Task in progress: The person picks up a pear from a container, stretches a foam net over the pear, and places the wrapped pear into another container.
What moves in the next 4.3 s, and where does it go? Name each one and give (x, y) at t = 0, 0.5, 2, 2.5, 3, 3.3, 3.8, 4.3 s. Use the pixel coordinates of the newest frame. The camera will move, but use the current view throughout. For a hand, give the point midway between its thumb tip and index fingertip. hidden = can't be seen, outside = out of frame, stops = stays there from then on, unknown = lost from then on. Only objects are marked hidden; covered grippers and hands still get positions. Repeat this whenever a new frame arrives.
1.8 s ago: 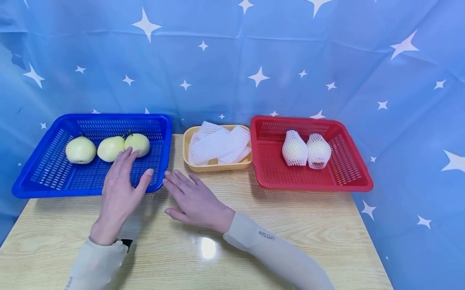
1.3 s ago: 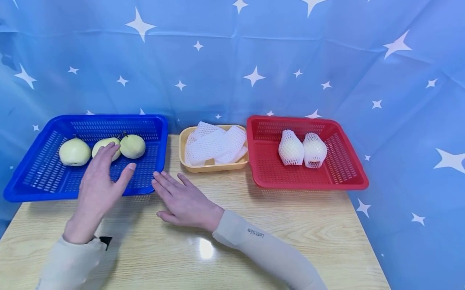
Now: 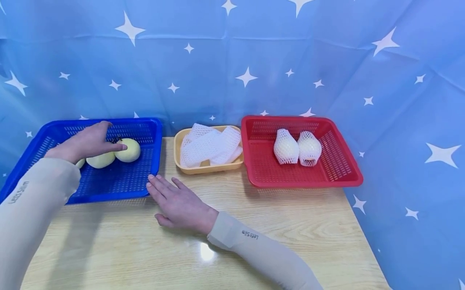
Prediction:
pale green pear: (129, 151) (129, 151) (130, 143) (136, 134) (149, 136) (165, 152) (198, 179) (208, 192)
left hand: (123, 135) (130, 143) (137, 140) (146, 131) (157, 134) (174, 150) (206, 179) (216, 191)
right hand: (156, 200) (157, 201) (155, 200) (164, 194) (202, 174) (216, 175) (223, 183) (222, 188)

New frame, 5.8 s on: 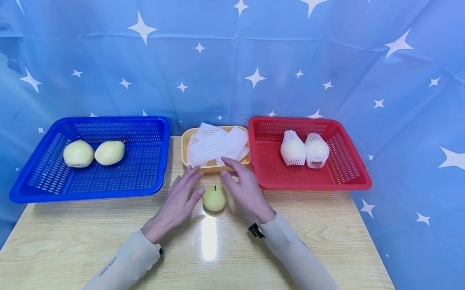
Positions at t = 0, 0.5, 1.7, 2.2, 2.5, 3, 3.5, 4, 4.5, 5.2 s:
white foam net sleeve: (211, 149) (211, 149) (213, 149) (219, 153) (223, 156) (224, 163) (222, 164) (233, 189) (235, 203) (223, 206)
left hand: (209, 181) (208, 180) (212, 181) (210, 174) (206, 165) (207, 164) (207, 166) (218, 179) (224, 183) (224, 182)
right hand: (227, 164) (224, 143) (236, 145) (246, 152) (248, 156) (250, 166) (256, 174) (263, 167) (234, 178) (225, 186)

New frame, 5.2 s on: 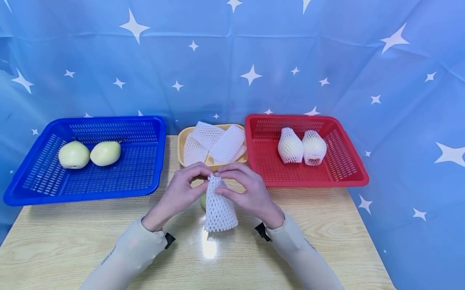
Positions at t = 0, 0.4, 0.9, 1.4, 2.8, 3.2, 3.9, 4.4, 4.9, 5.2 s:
white foam net sleeve: (219, 205) (216, 206) (210, 201) (215, 190) (213, 192) (214, 193) (214, 195) (213, 195) (213, 200) (212, 200)
left hand: (221, 181) (216, 178) (210, 176) (207, 175) (203, 184) (202, 187) (202, 191) stops
right hand: (221, 185) (231, 192) (236, 183) (232, 175) (228, 177) (229, 178) (232, 184) (233, 189) stops

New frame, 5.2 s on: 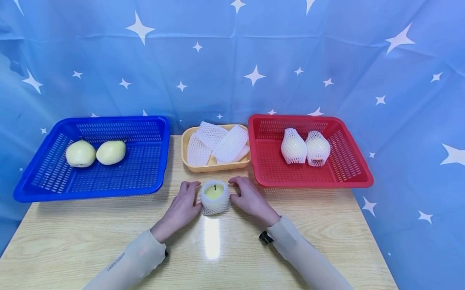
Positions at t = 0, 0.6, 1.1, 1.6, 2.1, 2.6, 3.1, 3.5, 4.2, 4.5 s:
pale green pear: (215, 197) (215, 196) (215, 197) (216, 197) (216, 193) (215, 188) (215, 187) (215, 187) (215, 183) (215, 181)
white foam net sleeve: (215, 200) (215, 197) (215, 196) (216, 196) (216, 192) (214, 187) (215, 186) (215, 186) (215, 183) (215, 181)
left hand: (205, 194) (215, 194) (217, 195) (218, 197) (218, 192) (214, 188) (215, 185) (216, 185) (215, 181) (216, 180)
right hand: (236, 190) (230, 194) (223, 195) (222, 198) (228, 190) (233, 193) (233, 200) (237, 196) (232, 205) (235, 201)

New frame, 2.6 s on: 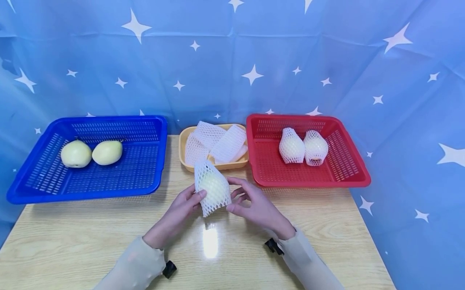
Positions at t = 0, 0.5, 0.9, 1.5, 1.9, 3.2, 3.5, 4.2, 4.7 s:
pale green pear: (213, 188) (213, 187) (213, 187) (213, 183) (213, 181) (225, 178) stops
white foam net sleeve: (212, 188) (213, 186) (213, 186) (213, 183) (213, 181) (225, 178) stops
left hand: (212, 188) (213, 185) (214, 185) (213, 181) (214, 180) (217, 189) (216, 191) (219, 198) (214, 183)
right hand: (232, 193) (232, 200) (235, 196) (230, 206) (233, 202) (237, 173) (236, 172) (238, 171) (236, 175)

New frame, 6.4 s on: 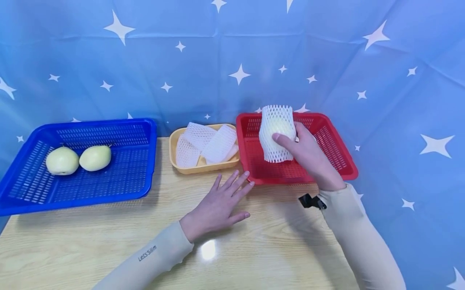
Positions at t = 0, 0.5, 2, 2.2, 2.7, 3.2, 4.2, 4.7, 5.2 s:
pale green pear: (278, 134) (268, 123) (256, 145) stops
white foam net sleeve: (278, 134) (267, 123) (256, 145) (256, 147) stops
right hand: (283, 131) (268, 126) (258, 150) (259, 141) (265, 131) (261, 129) (205, 169) (154, 195) (151, 198)

